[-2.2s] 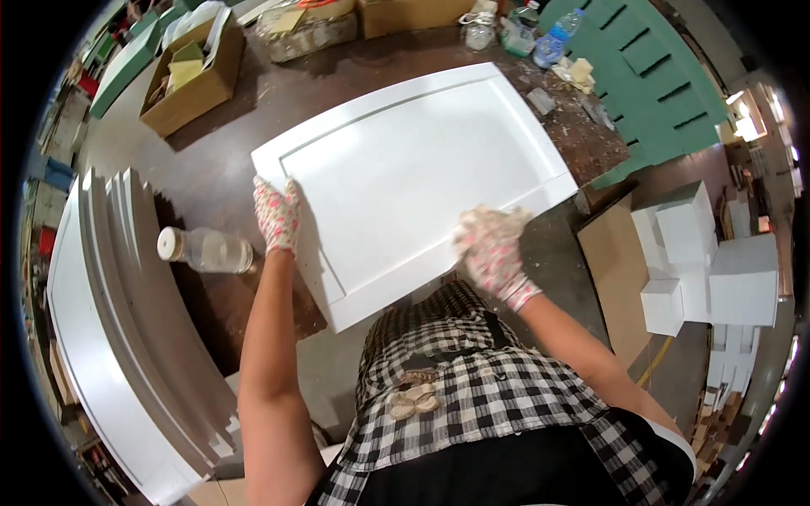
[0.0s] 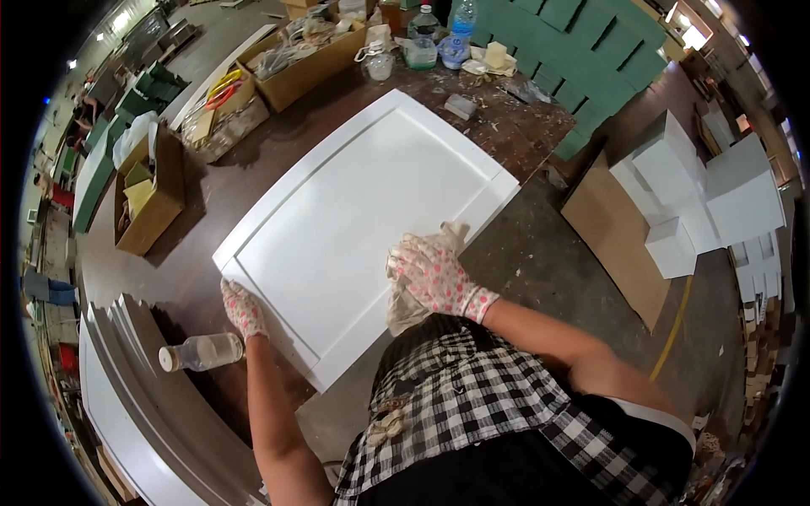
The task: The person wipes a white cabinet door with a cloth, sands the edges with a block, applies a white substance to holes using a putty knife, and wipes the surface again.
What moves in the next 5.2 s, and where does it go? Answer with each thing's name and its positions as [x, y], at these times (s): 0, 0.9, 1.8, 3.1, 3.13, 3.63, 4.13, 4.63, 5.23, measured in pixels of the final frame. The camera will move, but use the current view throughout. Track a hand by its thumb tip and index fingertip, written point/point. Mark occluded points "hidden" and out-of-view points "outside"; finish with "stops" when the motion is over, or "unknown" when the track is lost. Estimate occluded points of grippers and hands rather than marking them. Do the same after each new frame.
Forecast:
beige cloth rag: [415, 281] [520, 171] [496, 196] [467, 144] [479, 150] [369, 119] [496, 197] [492, 200] [516, 143]
left hand: [231, 282]/[223, 278] [369, 230]/[354, 204] [479, 234]/[467, 209] [463, 246]/[463, 224] [464, 246]/[464, 223] [460, 240]/[457, 228] [463, 224]/[459, 222] [462, 227]/[457, 223] [455, 220]/[452, 220]
right hand: [437, 234]/[417, 214] [513, 188]/[509, 174] [492, 198]/[496, 195] [445, 167]/[455, 170] [465, 180]/[471, 186] [372, 134]/[370, 135] [490, 229]/[484, 223] [490, 221]/[482, 211] [513, 143]/[512, 114]

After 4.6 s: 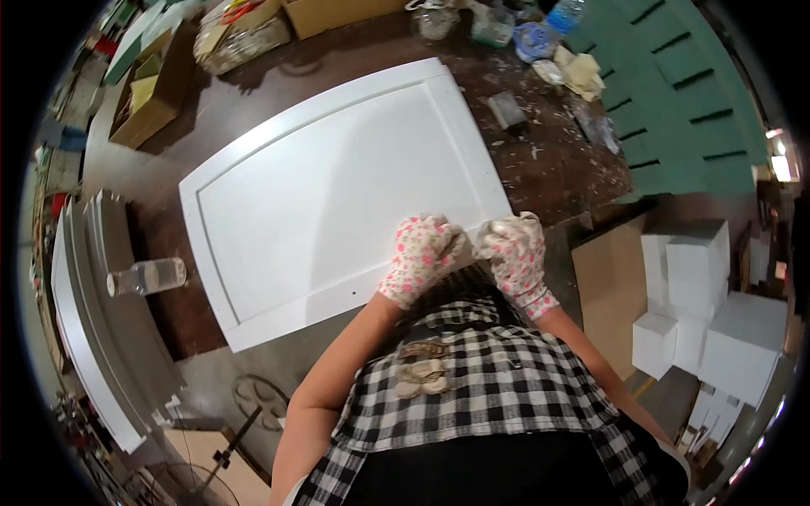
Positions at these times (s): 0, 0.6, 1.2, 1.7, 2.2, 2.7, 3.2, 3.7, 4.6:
beige cloth rag: [504, 233] [560, 182] stops
clear jug with white cap and handle: [433, 19] [433, 19] [433, 19] [430, 14] [402, 35] stops
clear plastic cup of white putty: hidden hidden hidden hidden [441, 23] [432, 34] [473, 111] [467, 167] [455, 175]
narrow black putty knife: [578, 128] [578, 128] [578, 128] [578, 128] [578, 128] [578, 128] [578, 128] [575, 129] [560, 138]
left hand: [458, 245]/[455, 237] [452, 234]/[449, 232] [471, 206]/[476, 201] [482, 200]/[485, 195] [488, 210]/[490, 204] [487, 188]/[493, 179] [496, 154]/[411, 128] [490, 190]/[425, 166] [479, 202]/[425, 165]
right hand: [493, 252]/[488, 238] [562, 171]/[577, 138] [469, 42]/[470, 14] [423, 4]/outside [399, 29]/[389, 4] [433, 54]/[426, 47] [498, 150]/[486, 127] [582, 141]/[588, 137] [575, 147]/[563, 147]

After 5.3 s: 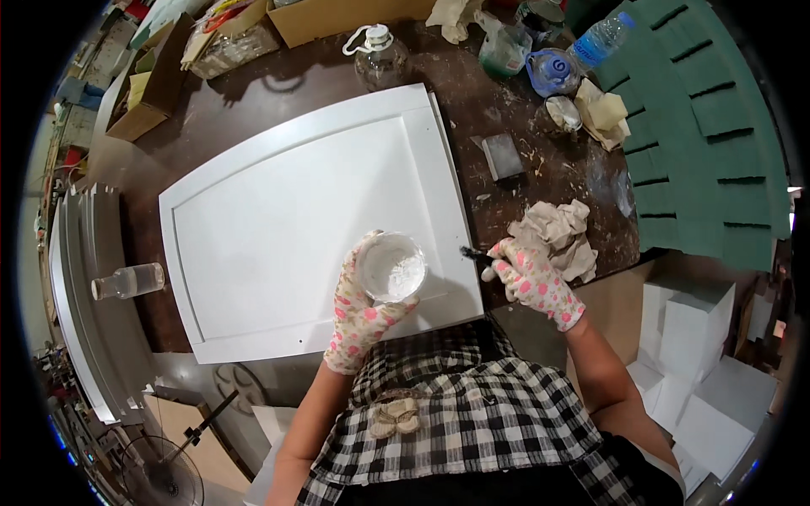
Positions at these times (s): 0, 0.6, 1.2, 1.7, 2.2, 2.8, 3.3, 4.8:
clear plastic cup of white putty: [391, 267] [374, 332] [375, 350] [377, 358] [382, 352] [387, 333] [386, 324] [393, 327]
narrow black putty knife: [478, 256] [385, 344] [378, 354] [381, 363] [399, 357] [465, 311] [466, 287] [467, 276]
left hand: [420, 297]/[379, 235] [387, 352]/[366, 301] [383, 368]/[371, 321] [383, 372]/[374, 331] [384, 368]/[377, 324] [393, 346]/[383, 298] [389, 327]/[381, 290] [396, 332]/[388, 294]
right hand: [497, 264]/[490, 265] [418, 343]/[393, 337] [400, 353]/[392, 347] [400, 363]/[391, 356] [419, 358]/[411, 345] [473, 330]/[473, 309] [481, 298]/[473, 281] [477, 287]/[470, 272]

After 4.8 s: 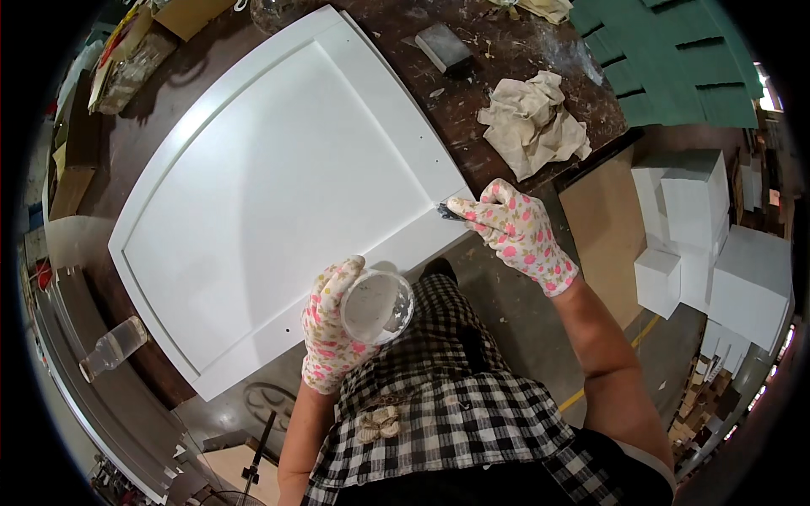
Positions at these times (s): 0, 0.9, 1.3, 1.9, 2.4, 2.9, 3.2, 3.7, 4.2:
clear plastic cup of white putty: [377, 306] [386, 300] [387, 298] [391, 298] [384, 302] [373, 308] stops
narrow black putty knife: [452, 211] [466, 216] [470, 201] [476, 203] [484, 195] [484, 190] [484, 187] [489, 180] [491, 182]
left hand: [393, 314]/[355, 266] [403, 307]/[366, 257] [401, 304]/[366, 250] [408, 306]/[368, 253] [400, 310]/[363, 256] [392, 313]/[355, 260] stops
right hand: [472, 222]/[453, 204] [488, 229]/[470, 206] [491, 213]/[473, 193] [498, 212]/[478, 194] [506, 205]/[489, 189] [504, 199]/[488, 179] [507, 199]/[493, 178] [512, 186]/[494, 171] [514, 183]/[495, 175]

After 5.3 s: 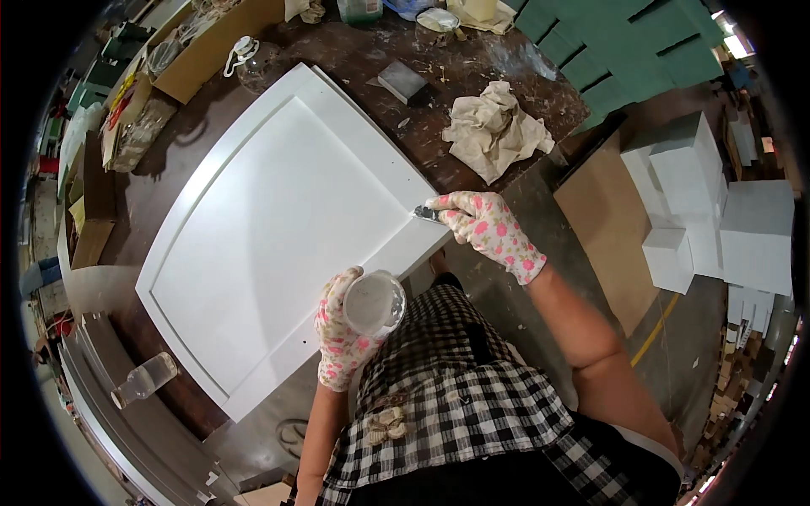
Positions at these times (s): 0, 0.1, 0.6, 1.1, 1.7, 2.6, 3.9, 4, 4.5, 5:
clear plastic cup of white putty: [375, 304] [377, 303] [375, 294] [404, 326] [407, 314] [338, 299] [345, 295] stops
narrow black putty knife: [428, 213] [434, 216] [435, 250] [423, 341] [425, 326] [443, 213] [429, 225] [427, 219] [416, 233] [410, 234]
left hand: [392, 316]/[353, 275] [393, 313]/[357, 274] [394, 316]/[360, 269] [421, 351]/[384, 298] [425, 334]/[387, 288] [368, 301]/[309, 277] [372, 297]/[314, 271] stops
right hand: [449, 220]/[430, 206] [454, 216]/[438, 208] [460, 253]/[437, 244] [441, 318]/[422, 318] [433, 312]/[417, 309] [478, 225]/[448, 204] [458, 229]/[433, 219] [459, 226]/[437, 216] [456, 230]/[415, 232] [458, 227]/[410, 230]

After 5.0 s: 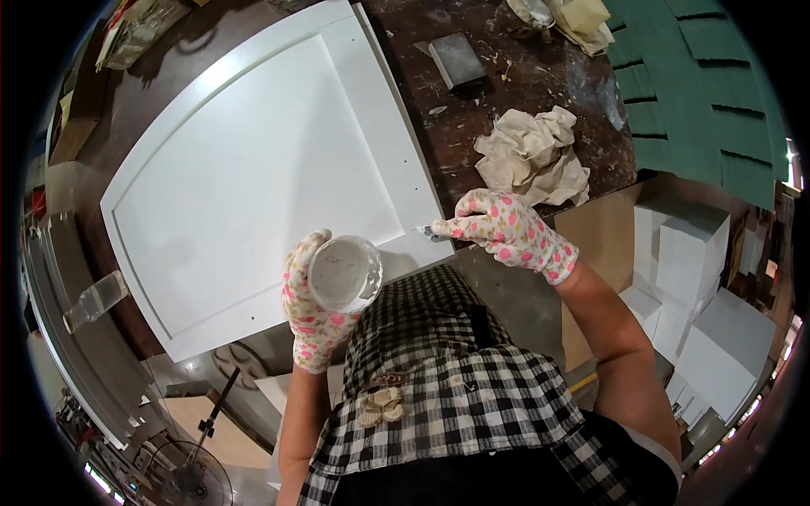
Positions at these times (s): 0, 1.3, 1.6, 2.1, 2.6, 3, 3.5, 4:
left hand: [374, 287]/[320, 242] [366, 279]/[314, 243] [364, 279]/[313, 242] [367, 280]/[315, 242] [367, 275]/[316, 239] [359, 273]/[314, 237] [365, 274]/[319, 238] [370, 272]/[320, 236]
right hand: [479, 240]/[435, 228] [471, 237]/[432, 229] [475, 239]/[428, 231] [474, 239]/[438, 233] [467, 233]/[437, 226] [488, 230]/[439, 226] [484, 222]/[439, 222] [485, 220]/[448, 218]

